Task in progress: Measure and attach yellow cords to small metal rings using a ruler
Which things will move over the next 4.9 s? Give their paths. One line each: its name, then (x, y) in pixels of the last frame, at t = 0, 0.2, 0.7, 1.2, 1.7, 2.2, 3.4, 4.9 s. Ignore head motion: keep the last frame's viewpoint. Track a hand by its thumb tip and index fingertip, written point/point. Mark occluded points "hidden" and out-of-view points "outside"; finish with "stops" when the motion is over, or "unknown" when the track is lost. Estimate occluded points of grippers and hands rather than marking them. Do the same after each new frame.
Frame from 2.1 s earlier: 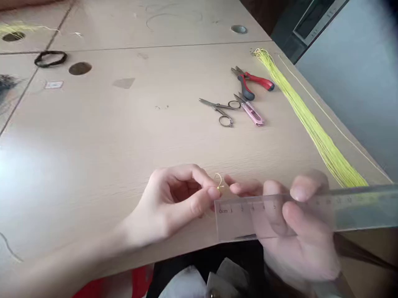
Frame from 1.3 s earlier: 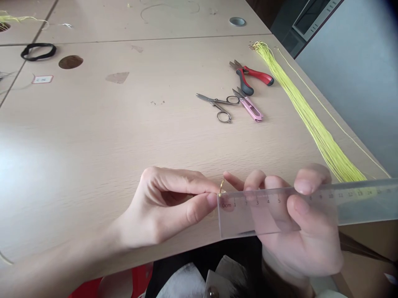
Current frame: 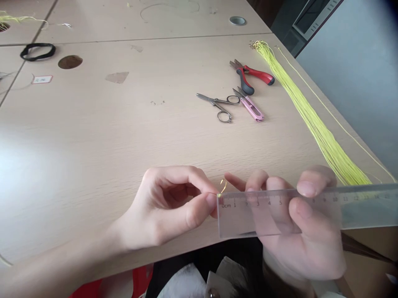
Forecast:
clear plastic ruler: (316, 209) (316, 209) (314, 209) (312, 207) (312, 207) (311, 207) (312, 207) (188, 130)
yellow cord with small metal hook: (220, 194) (220, 194) (220, 194) (219, 196) (220, 196) (220, 196) (219, 196) (133, 107)
left hand: (219, 199)/(222, 217) (218, 198)/(221, 218) (218, 201)/(218, 219) (217, 199)/(218, 222) (218, 198)/(219, 221) (212, 204)/(218, 220) (215, 202)/(219, 219) (127, 102)/(141, 115)
right hand: (293, 202)/(313, 199) (291, 199)/(313, 197) (294, 200)/(315, 201) (294, 202)/(312, 202) (291, 197)/(311, 198) (290, 196)/(310, 196) (289, 194)/(310, 197) (193, 156)/(202, 160)

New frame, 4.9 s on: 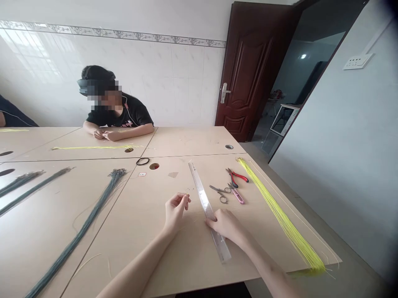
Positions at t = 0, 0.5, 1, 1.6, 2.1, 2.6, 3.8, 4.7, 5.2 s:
yellow cord with small metal hook: (188, 195) (207, 201) (222, 204) (199, 225) (217, 225) (227, 173) (217, 162) (221, 167) (221, 166)
left hand: (187, 194)/(189, 198) (206, 201)/(204, 207) (215, 219)/(219, 226) outside unknown
right hand: (208, 222)/(214, 226) (216, 199)/(217, 207) (229, 180)/(230, 186) (220, 153)/(222, 158) (233, 157)/(235, 162) (230, 163)/(232, 168) (224, 164)/(221, 162) (223, 167)/(227, 172) unknown

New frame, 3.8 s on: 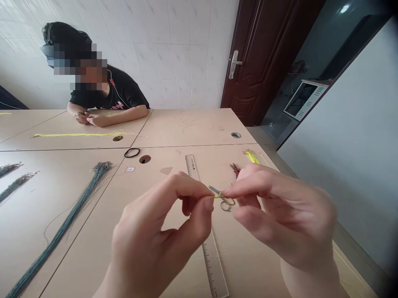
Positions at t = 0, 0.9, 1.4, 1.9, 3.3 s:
yellow cord with small metal hook: (217, 196) (225, 207) (224, 204) (223, 204) (219, 206)
left hand: (200, 197)/(208, 207) (208, 211)/(216, 223) (216, 217)/(215, 218) (213, 212)/(217, 220) (202, 208)/(213, 220)
right hand: (232, 209)/(224, 199) (228, 206)/(238, 224) unknown

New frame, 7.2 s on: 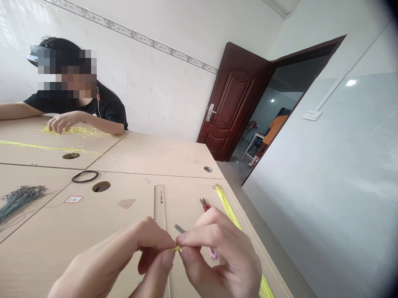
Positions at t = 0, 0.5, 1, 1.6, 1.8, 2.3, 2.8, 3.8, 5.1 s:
yellow cord with small metal hook: (178, 248) (177, 248) (180, 249) (181, 250) (181, 249) (181, 247) (187, 254) (164, 224) (183, 241)
right hand: (185, 244)/(175, 252) (186, 239)/(175, 248) (184, 253)/(175, 255) (182, 255)/(178, 256) (184, 252)/(180, 251) (205, 233)/(193, 246) (195, 237)/(193, 267) (210, 218)/(206, 241) (192, 239)/(186, 261)

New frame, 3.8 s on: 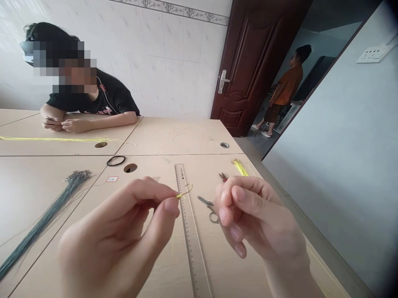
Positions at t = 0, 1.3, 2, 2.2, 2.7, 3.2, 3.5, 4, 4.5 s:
yellow cord with small metal hook: (181, 195) (202, 211) (207, 220) (208, 221) (207, 223) stops
left hand: (168, 200)/(171, 204) (183, 215)/(195, 230) (188, 221)/(205, 232) (185, 223)/(201, 236) (186, 222)/(200, 234) (185, 227)/(202, 240) (185, 226)/(199, 239) (186, 224)/(200, 237) (189, 223)/(199, 244)
right hand: (231, 188)/(227, 212) (210, 210)/(208, 229) (209, 208)/(227, 237) (207, 214)/(225, 239) (209, 213)/(218, 236) (214, 221)/(213, 235) (211, 220)/(213, 234) (216, 221)/(214, 234) (214, 219)/(214, 236)

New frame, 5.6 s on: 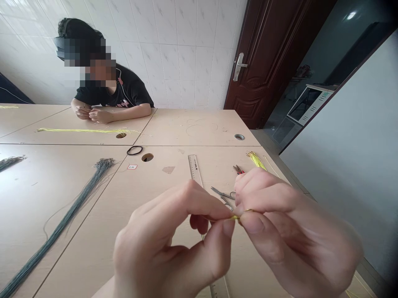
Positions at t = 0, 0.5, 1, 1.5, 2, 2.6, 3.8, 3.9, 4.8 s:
left hand: (209, 212)/(230, 231) (207, 216)/(229, 231) (216, 212)/(238, 234) (215, 214)/(238, 237) (215, 223)/(235, 241) (215, 225)/(229, 242) (215, 221)/(229, 242) (216, 220)/(230, 240) (211, 228)/(227, 242)
right hand: (242, 216)/(239, 227) (235, 220)/(234, 219) (254, 207)/(263, 236) (251, 210)/(267, 241) (246, 217)/(258, 242) (249, 212)/(264, 245) (247, 216)/(261, 249) (250, 218)/(263, 253) (252, 218)/(251, 242)

